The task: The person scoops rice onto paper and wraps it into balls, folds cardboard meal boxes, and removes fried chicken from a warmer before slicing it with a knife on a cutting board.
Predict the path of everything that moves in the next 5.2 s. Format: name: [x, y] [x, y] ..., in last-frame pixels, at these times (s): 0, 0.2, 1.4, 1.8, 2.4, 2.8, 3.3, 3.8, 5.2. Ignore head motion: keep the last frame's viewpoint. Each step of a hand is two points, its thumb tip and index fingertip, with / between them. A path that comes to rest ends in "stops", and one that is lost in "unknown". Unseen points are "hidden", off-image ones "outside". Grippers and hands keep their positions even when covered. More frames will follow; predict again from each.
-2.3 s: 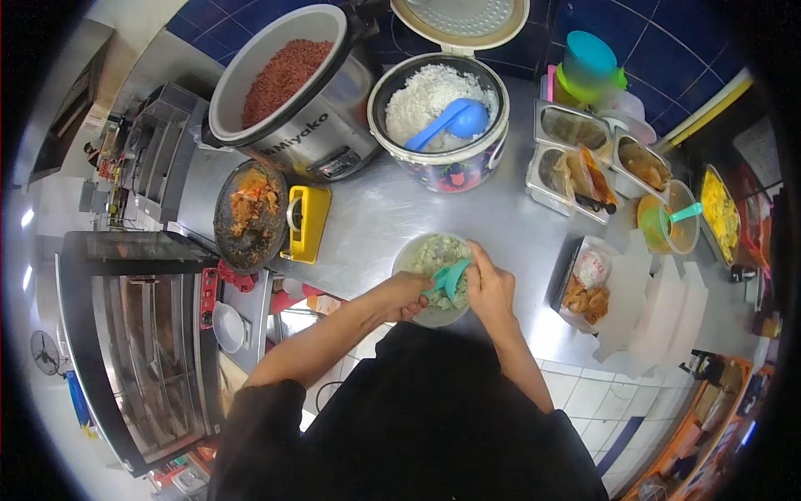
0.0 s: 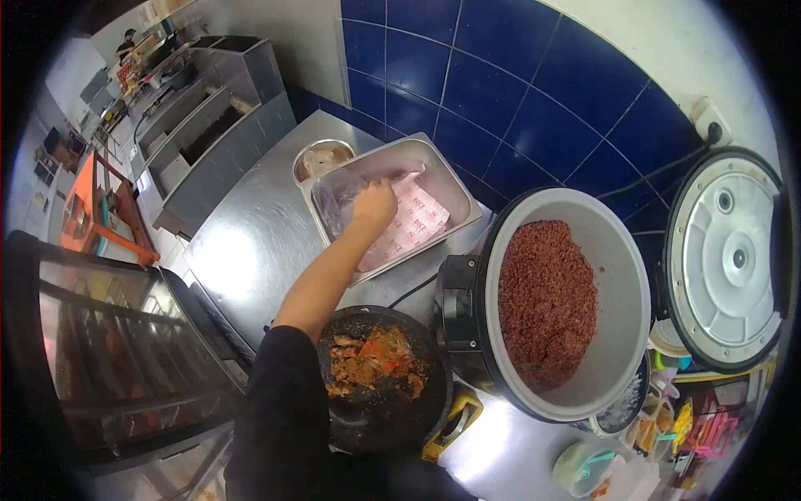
pink-printed wrapping paper sheet: hidden [395, 219] [411, 210] [386, 153] outside [516, 472] [512, 455] stops

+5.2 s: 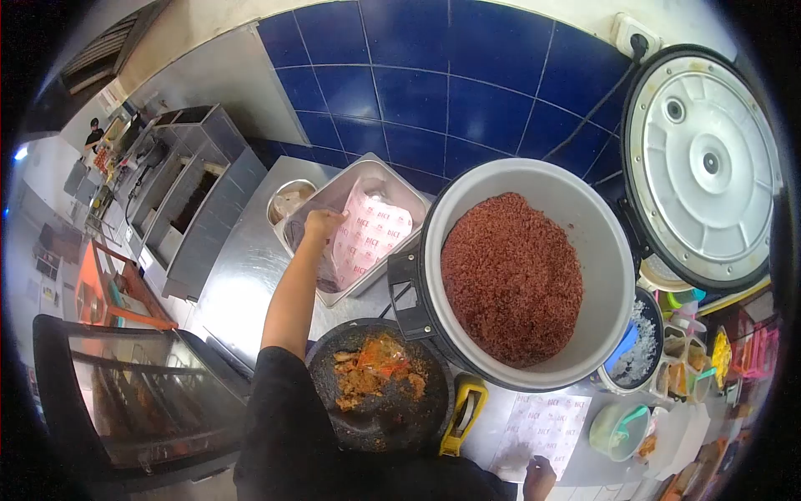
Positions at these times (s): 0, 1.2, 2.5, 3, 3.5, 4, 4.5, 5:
teal plastic rice scoop: [622, 428] [622, 428] [594, 440] [610, 451] [518, 438] [540, 437] [541, 436] [522, 449]
translucent plastic bowl: [619, 431] [619, 431] [600, 438] stops
pink-printed wrapping paper sheet: [368, 234] [564, 474] [536, 435] stops
portion of green seasoned rice: hidden hidden [598, 448] [613, 455] [534, 438] [539, 438] [543, 437] [547, 436]
left hand: [347, 214]/[340, 219] [581, 422]/[571, 426] [594, 448]/[590, 442] [613, 456]/[600, 458] [515, 461]/[511, 450] [530, 472]/[549, 455] [531, 469]/[545, 451] [499, 474]/[519, 467]
right hand: [532, 461]/[536, 457] [626, 454]/[625, 448] [618, 462]/[616, 448] [623, 463]/[616, 451] [584, 477]/[582, 468] [555, 472]/[559, 461] stops

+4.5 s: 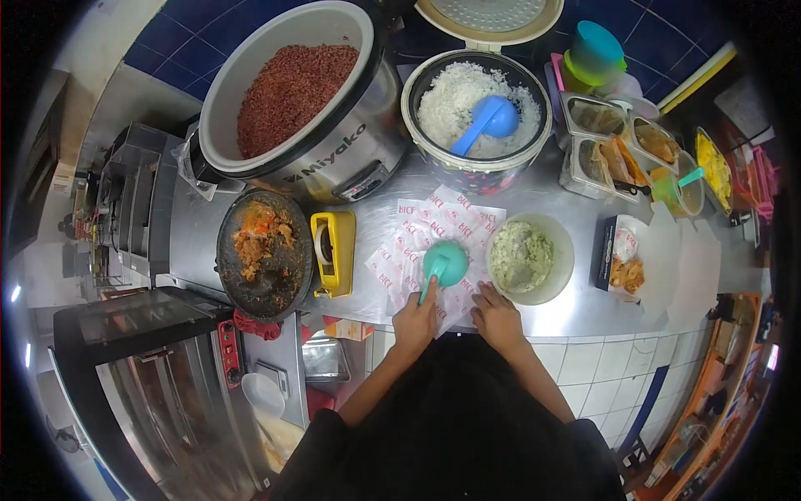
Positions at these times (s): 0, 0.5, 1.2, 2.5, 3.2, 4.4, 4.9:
teal plastic rice scoop: [444, 264] [431, 286] [446, 264] [359, 282] [437, 240] [571, 267] [571, 267]
translucent plastic bowl: [531, 258] [531, 258] [531, 258] [531, 258] [531, 259] [574, 275] [574, 275]
pink-printed wrapping paper sheet: [436, 257] [436, 257] [436, 257] [436, 257] [436, 257] [445, 259] [446, 279]
portion of green seasoned rice: [442, 264] [450, 263] [450, 263] [450, 263] [450, 263] [447, 261] [449, 287]
white rice cooker lid: [489, 11] [489, 11] [489, 11] outside [478, 100] stops
left hand: [434, 306]/[433, 277] [399, 317]/[417, 304] [415, 303]/[431, 277] [345, 341]/[323, 316] [403, 286]/[410, 258] [390, 316]/[403, 279] [393, 311]/[397, 308]
right hand: [476, 313]/[477, 297] [476, 314]/[477, 298] [461, 346]/[460, 326] outside [571, 275]/[584, 258] [442, 334]/[442, 324] [484, 335]/[486, 333]

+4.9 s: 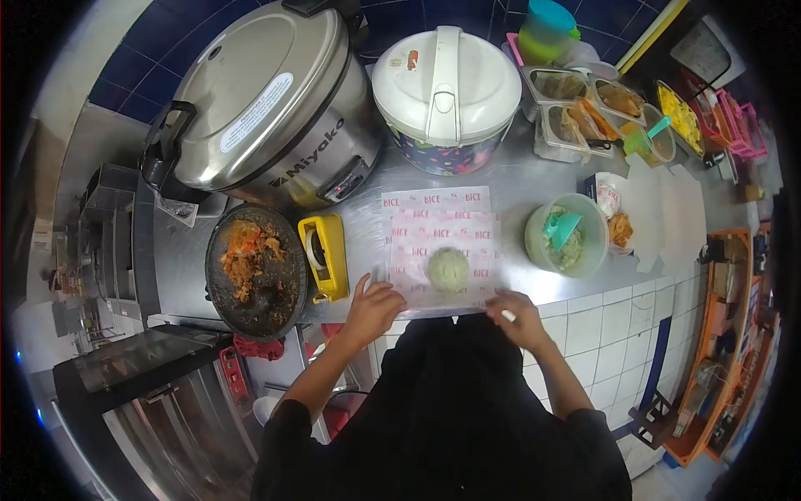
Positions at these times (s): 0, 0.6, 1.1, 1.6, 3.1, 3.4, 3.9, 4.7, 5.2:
left hand: [395, 303]/[399, 300] [460, 272]/[442, 240] [442, 234]/[429, 215] [444, 276]/[448, 265] [425, 295]/[428, 285] [429, 302]/[428, 287] [427, 289]/[427, 287] [425, 279]/[425, 269] [432, 288]/[430, 271]
right hand: [492, 309]/[493, 307] [494, 255]/[498, 259] [445, 310]/[440, 288] [447, 309]/[443, 290] [490, 284]/[479, 272] [489, 288]/[477, 275] [480, 274]/[479, 273] [475, 263]/[474, 256] [477, 287]/[471, 263]

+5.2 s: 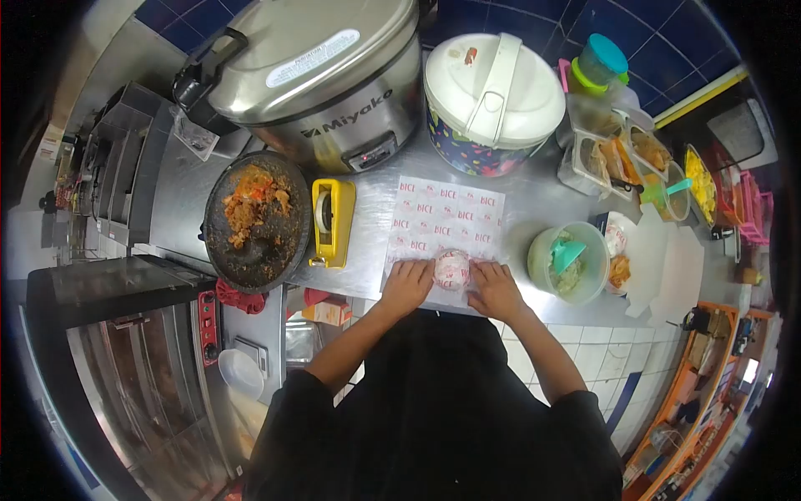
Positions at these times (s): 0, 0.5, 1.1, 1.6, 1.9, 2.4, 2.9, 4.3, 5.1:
teal plastic rice scoop: [566, 254] [566, 254] [566, 254] [566, 254] [566, 254] [580, 249] [575, 276] [561, 252] [551, 228]
translucent plastic bowl: [568, 262] [568, 262] [568, 262] [568, 262] [566, 259] [559, 252] [561, 253] [566, 251] [555, 243]
pink-printed wrapping paper sheet: [452, 269] [464, 262] [425, 269] [362, 219] hidden hidden hidden [377, 222] [377, 222]
left hand: [430, 279]/[432, 261] [440, 280]/[447, 264] [419, 272]/[401, 256] [369, 209]/[355, 205] [567, 266]/[565, 253] [578, 251]/[578, 243] [572, 272]/[588, 270] [548, 258]/[556, 232] [532, 238]/[542, 218]
right hand: [474, 289]/[473, 263] [491, 242]/[462, 243] [443, 243]/[414, 251] [528, 284]/[532, 270] [597, 297]/[602, 293] [590, 293]/[594, 287] [592, 289]/[606, 277] [594, 281]/[610, 266] [585, 266]/[601, 245]

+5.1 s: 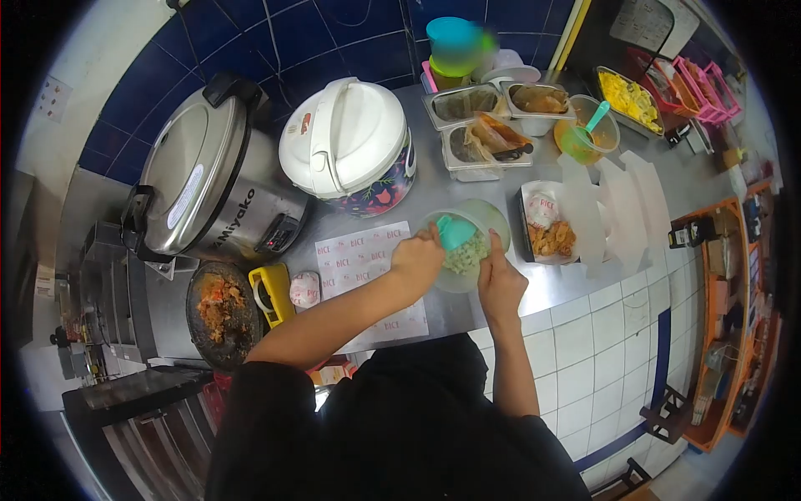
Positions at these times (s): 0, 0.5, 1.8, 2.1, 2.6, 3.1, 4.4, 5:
teal plastic rice scoop: [454, 233] [483, 245] [456, 255] [471, 278] [465, 267] [447, 261] [464, 267] [460, 266]
translucent plastic bowl: [459, 247] [463, 247] [464, 263] [460, 269] [459, 252] [442, 242] [447, 270] [448, 266]
left hand: [427, 254]/[432, 230] [462, 262]/[460, 269] [429, 266]/[435, 250] [452, 289]/[448, 296] [453, 273]/[461, 275] [432, 278]/[442, 278] [443, 293]/[440, 298] [429, 291]/[431, 301]
right hand: [488, 258]/[493, 230] [496, 254]/[500, 228] [501, 255]/[501, 233] [488, 253]/[488, 232] [463, 266]/[455, 233] [434, 279]/[424, 244] [462, 256]/[457, 233] [468, 250]/[463, 229]

